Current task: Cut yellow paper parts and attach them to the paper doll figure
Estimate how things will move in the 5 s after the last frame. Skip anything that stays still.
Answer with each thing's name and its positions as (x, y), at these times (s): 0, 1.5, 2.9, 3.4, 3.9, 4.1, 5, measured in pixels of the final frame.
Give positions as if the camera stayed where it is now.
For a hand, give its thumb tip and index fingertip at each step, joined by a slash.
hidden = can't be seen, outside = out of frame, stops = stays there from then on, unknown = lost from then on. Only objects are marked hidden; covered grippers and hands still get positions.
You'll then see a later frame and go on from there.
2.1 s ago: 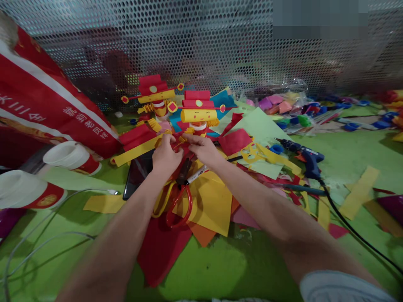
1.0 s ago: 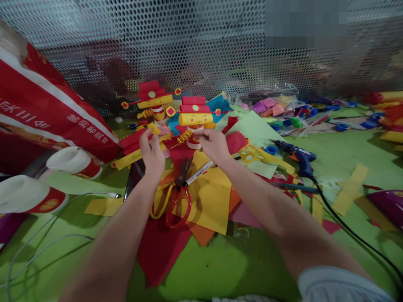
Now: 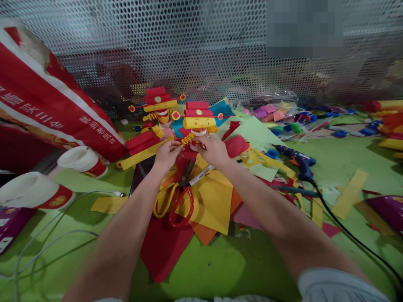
left hand: (182, 147)/(180, 145) (183, 148)/(183, 148) (183, 148)/(185, 150) (180, 150)/(176, 143) (178, 150)/(172, 143) (173, 150)/(167, 144) (194, 154)/(192, 164)
right hand: (197, 144)/(191, 141) (188, 146)/(180, 140) (189, 148)/(180, 141) (188, 146)/(181, 137) (189, 147)/(182, 138) (189, 146)/(183, 137) (223, 155)/(219, 156)

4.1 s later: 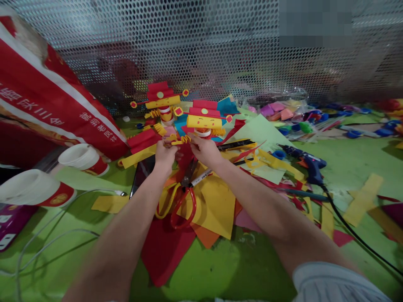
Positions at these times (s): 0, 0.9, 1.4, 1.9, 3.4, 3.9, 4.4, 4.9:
left hand: (176, 149)/(169, 142) (197, 153)/(195, 164) (214, 181)/(211, 172) (212, 185)/(207, 177) (214, 187)/(216, 184) (213, 192)/(216, 186) (209, 192)/(214, 186) (213, 186)/(217, 179)
right hand: (192, 145)/(186, 135) (228, 155)/(223, 156) (236, 174)/(231, 175) (236, 177)/(235, 177) (231, 187)/(220, 183) (229, 187)/(218, 182) (227, 186)/(219, 186) (225, 178)/(227, 178)

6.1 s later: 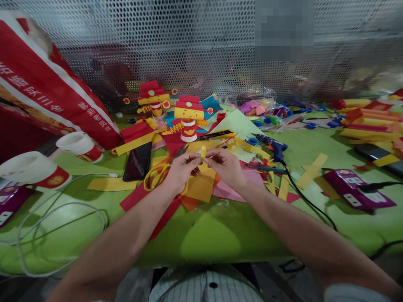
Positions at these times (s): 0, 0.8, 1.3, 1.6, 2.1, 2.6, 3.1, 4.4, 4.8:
right hand: (204, 160)/(205, 157) (207, 160)/(197, 160) (208, 160)/(199, 163) (208, 161)/(200, 166) (202, 159)/(203, 161) (201, 157)/(203, 163) (201, 159)/(202, 165) (203, 158)/(202, 157) (204, 161)/(201, 159)

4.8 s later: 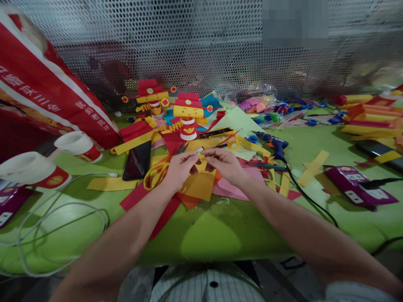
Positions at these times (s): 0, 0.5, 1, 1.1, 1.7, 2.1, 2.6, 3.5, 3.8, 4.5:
right hand: (204, 160)/(201, 157) (203, 160)/(203, 157) (202, 163)/(198, 149) (202, 165)/(198, 150) (205, 158)/(201, 157) (204, 155)/(203, 153) (203, 159)/(207, 155) (203, 157)/(207, 150) (203, 158)/(208, 151) (201, 158)/(207, 156)

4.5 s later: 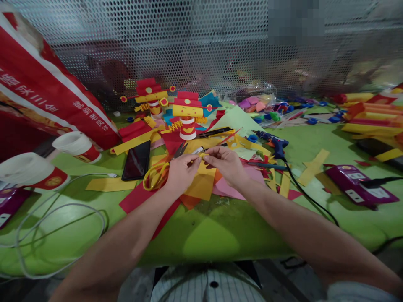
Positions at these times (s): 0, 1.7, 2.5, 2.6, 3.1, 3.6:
small yellow paper cutout: (164, 132) (164, 132) (163, 104) hidden hidden hidden
small yellow paper cutout: (203, 155) (208, 126) (205, 117) stops
left hand: (200, 159)/(202, 163) (200, 113)/(200, 116) (202, 117)/(202, 119) (203, 117)/(203, 119) stops
right hand: (201, 158)/(206, 155) (208, 120)/(214, 118) (206, 118)/(209, 115) (206, 118)/(208, 115) (206, 120)/(210, 117) (208, 119)/(212, 117)

